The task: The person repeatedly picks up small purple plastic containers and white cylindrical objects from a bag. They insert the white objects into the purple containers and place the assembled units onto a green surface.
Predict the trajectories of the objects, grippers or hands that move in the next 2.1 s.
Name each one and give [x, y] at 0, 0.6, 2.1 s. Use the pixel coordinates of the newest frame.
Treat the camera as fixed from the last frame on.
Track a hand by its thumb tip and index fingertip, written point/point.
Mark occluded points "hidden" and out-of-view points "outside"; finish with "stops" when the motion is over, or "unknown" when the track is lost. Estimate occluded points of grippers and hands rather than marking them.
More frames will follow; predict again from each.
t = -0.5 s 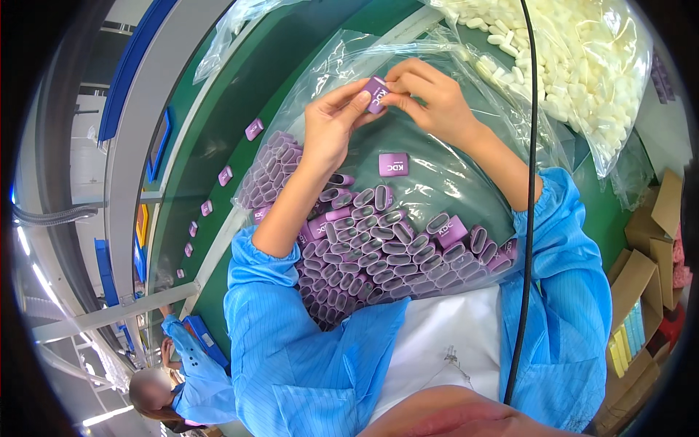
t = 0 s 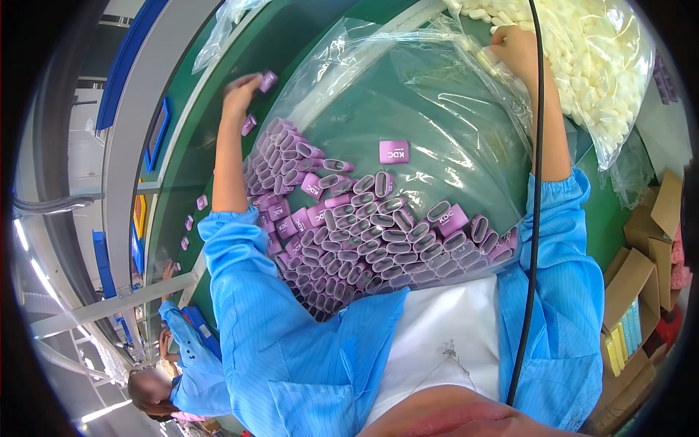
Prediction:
purple plastic container: [268, 81] [268, 98] hidden
purple plastic container: [393, 152] [392, 116] hidden
left hand: [261, 77]/[259, 73] [404, 129]/[399, 106] [302, 45]/[296, 23]
right hand: [489, 43]/[496, 42] [433, 53]/[437, 47] [569, 204]/[563, 200]

